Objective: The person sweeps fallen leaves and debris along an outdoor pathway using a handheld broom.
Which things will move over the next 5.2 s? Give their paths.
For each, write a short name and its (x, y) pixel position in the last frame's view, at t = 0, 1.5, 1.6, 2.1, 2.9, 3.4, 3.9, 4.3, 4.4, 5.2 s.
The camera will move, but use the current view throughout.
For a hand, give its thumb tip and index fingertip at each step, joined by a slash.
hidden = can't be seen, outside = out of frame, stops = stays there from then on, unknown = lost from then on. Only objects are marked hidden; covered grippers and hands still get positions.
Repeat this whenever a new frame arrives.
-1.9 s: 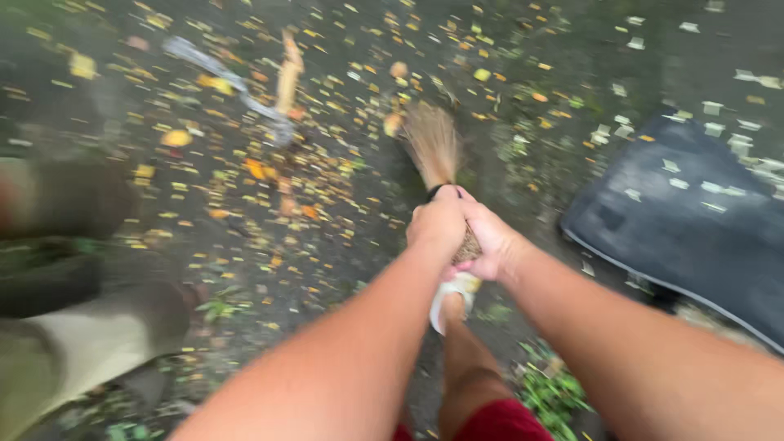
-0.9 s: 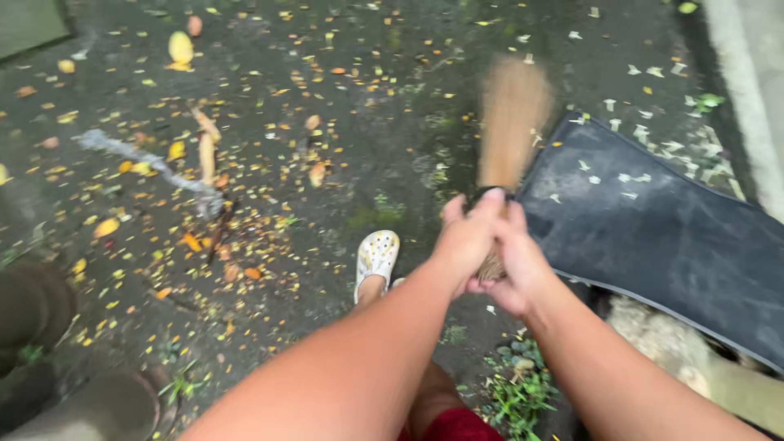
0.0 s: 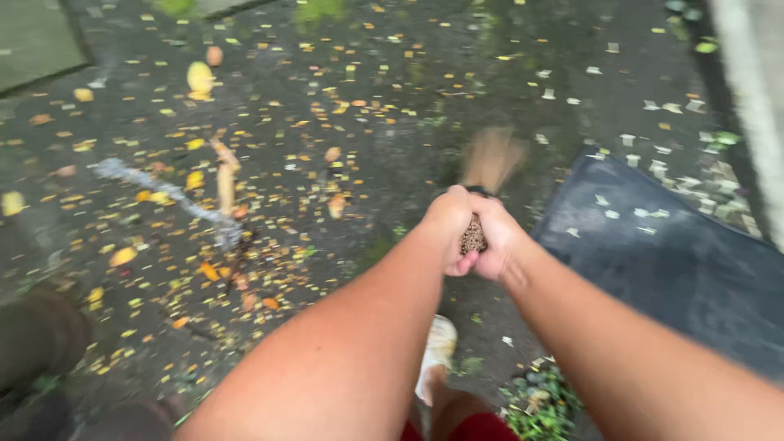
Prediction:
stick broom with black band: (484, 181) (783, 215) (747, 204) outside (780, 172) (722, 113) (691, 121) (677, 73) (737, 91) (751, 67)
left hand: (471, 196)/(484, 224) (739, 209)/(738, 229) (721, 219)/(719, 224) outside/(774, 241) (771, 209)/(757, 221) (696, 172)/(683, 174) (687, 180)/(673, 182) (687, 154)/(676, 162) (714, 159)/(701, 168) (765, 135)/(741, 152)
right hand: (454, 190)/(442, 198) (742, 203)/(710, 205) (738, 205)/(693, 213) (781, 248)/(778, 236) (765, 197)/(743, 190) (709, 171)/(700, 142) (699, 174)/(677, 144) (700, 149)/(664, 113) (727, 150)/(714, 125) outside/(765, 105)

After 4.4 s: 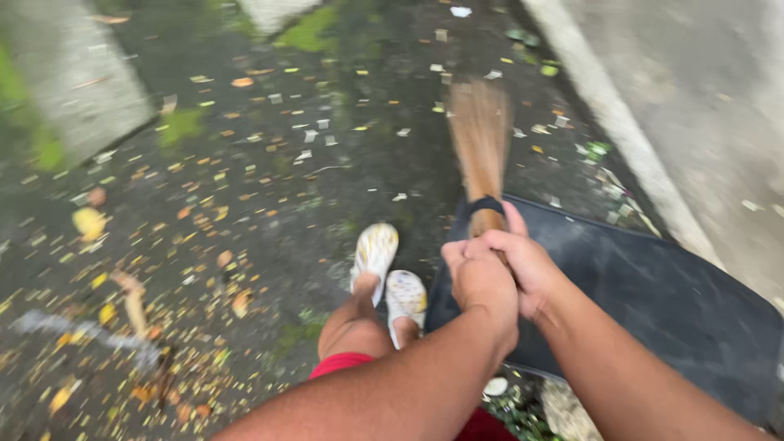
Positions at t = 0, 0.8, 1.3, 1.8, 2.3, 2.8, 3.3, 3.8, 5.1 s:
stick broom with black band: (483, 178) (501, 144) (382, 107) (340, 169) (311, 262) (283, 237) (320, 190) (132, 282) (285, 71)
fallen yellow and orange leaves: (172, 361) (172, 361) (172, 361) (172, 361) (172, 361) (172, 361) (172, 361) (1, 397) (176, 356)
left hand: (471, 252)/(474, 255) (519, 213)/(512, 226) (421, 163)/(427, 177) (390, 203)/(402, 214) (350, 303)/(364, 302) (304, 277)/(317, 277) (344, 210)/(363, 218) (196, 268)/(218, 265) (299, 97)/(308, 103)
right hand: (480, 240)/(491, 199) (523, 206)/(528, 173) (430, 155)/(418, 129) (389, 206)/(379, 177) (344, 301)/(344, 259) (305, 271)/(308, 234) (316, 227)/(312, 230) (169, 277)/(168, 280) (280, 69)/(290, 102)

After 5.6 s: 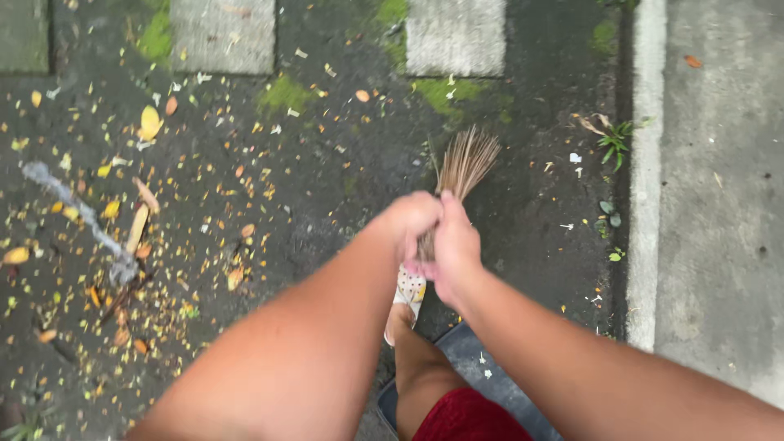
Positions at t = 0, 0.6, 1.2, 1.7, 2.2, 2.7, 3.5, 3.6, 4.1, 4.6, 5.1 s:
stick broom with black band: (453, 186) (377, 222) (217, 345) (144, 389) (81, 384) outside (4, 352) (62, 404) outside outside outside
fallen yellow and orange leaves: (147, 269) (147, 269) (147, 269) (147, 269) (124, 291) (63, 330) outside outside outside outside outside
left hand: (443, 206)/(417, 186) (371, 246)/(370, 236) (223, 312)/(238, 308) (145, 352)/(163, 349) (120, 383)/(110, 369) (15, 433)/(24, 415) (32, 321)/(48, 344) (82, 348)/(114, 373) outside/(3, 343) outside/(13, 314) outside
right hand: (446, 195)/(421, 213) (353, 227)/(343, 235) (206, 296)/(191, 326) (116, 354)/(105, 379) (70, 402)/(57, 415) outside (19, 313)/(48, 322) (35, 359)/(65, 361) outside/(1, 350) outside outside

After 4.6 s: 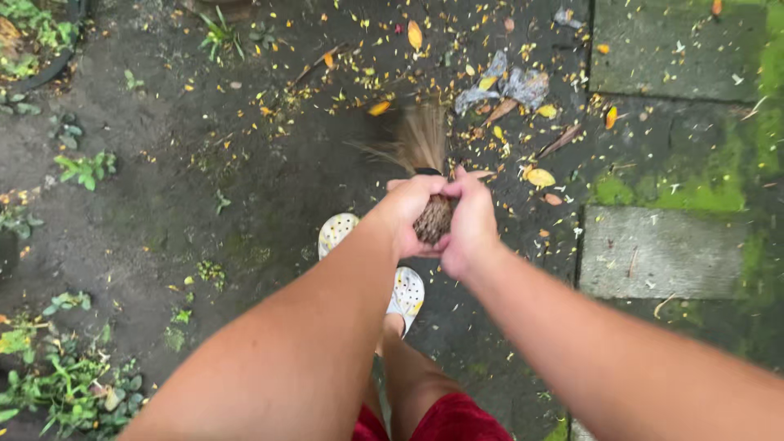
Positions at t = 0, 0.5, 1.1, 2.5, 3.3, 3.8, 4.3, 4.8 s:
stick broom with black band: (426, 165) (327, 99) (325, 59) outside outside outside outside outside
fallen yellow and orange leaves: (496, 116) (458, 62) (470, 24) outside outside outside outside outside
left hand: (447, 184)/(436, 185) (372, 121)/(349, 127) (370, 81)/(341, 87) outside/(483, 2) (451, 1)/outside (502, 1)/outside outside outside
right hand: (447, 177)/(439, 162) (352, 106)/(333, 121) (342, 75)/(329, 94) outside outside outside/(518, 23) outside outside

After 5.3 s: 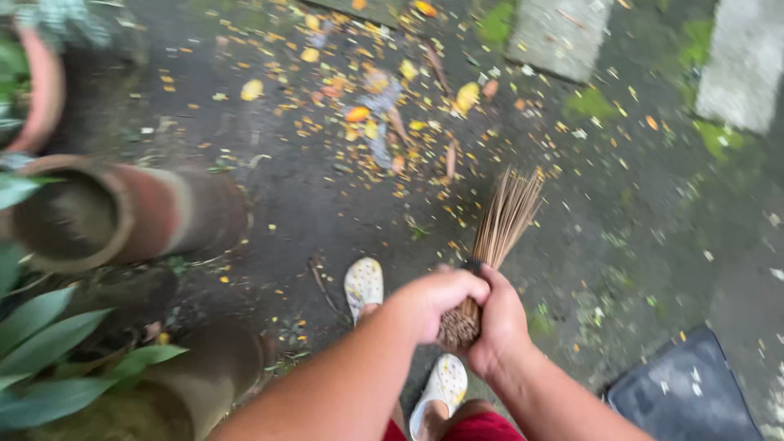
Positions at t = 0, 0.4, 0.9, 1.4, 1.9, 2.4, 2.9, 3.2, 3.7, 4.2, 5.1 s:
stick broom with black band: (489, 251) (381, 122) (418, 249) (374, 209) (416, 83) (443, 187) (597, 182) (520, 147) (610, 181) (540, 56) (677, 118)
fallen yellow and orange leaves: (368, 104) (355, 86) (347, 91) (347, 91) (329, 52) (346, 58) (346, 58) (374, 54) (411, 15) (384, 6) (345, 40)
left hand: (484, 296)/(487, 290) (410, 145)/(407, 154) (435, 210)/(426, 210) (386, 184)/(386, 184) (430, 155)/(385, 110) (460, 166)/(440, 160) (576, 217)/(560, 202) (523, 168)/(511, 165) (593, 198)/(593, 205) (564, 119)/(508, 94) (660, 136)/(646, 128)
right hand: (481, 261)/(450, 262) (375, 131)/(363, 145) (420, 212)/(396, 223) (378, 173)/(344, 166) (424, 124)/(382, 142) (455, 145)/(429, 158) (595, 183)/(571, 186) (509, 151)/(489, 164) (593, 172)/(577, 181) (569, 109)/(545, 89) (662, 110)/(645, 115)

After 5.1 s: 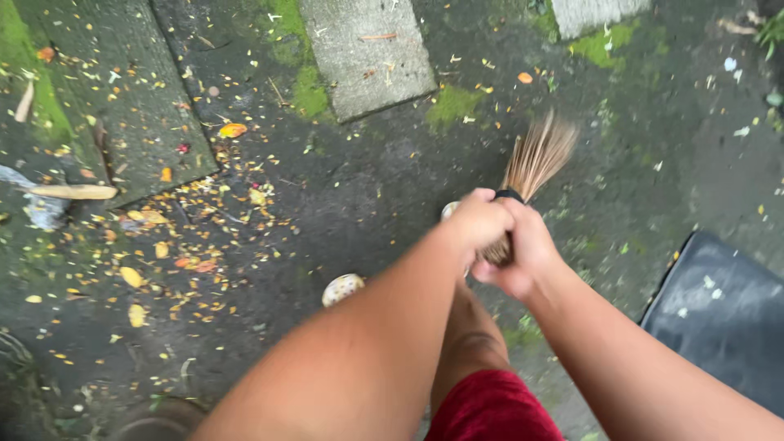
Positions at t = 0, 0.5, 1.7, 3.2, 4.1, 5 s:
stick broom with black band: (518, 186) (479, 127) (395, 24) outside outside outside
fallen yellow and orange leaves: (184, 239) (184, 239) (203, 208) (182, 175) (234, 127) (234, 127)
left hand: (512, 212)/(502, 189) (544, 183)/(481, 184) (473, 41)/(411, 64) (356, 8)/(319, 31) outside outside
right hand: (492, 204)/(484, 203) (554, 175)/(506, 148) (460, 28)/(428, 30) outside outside outside

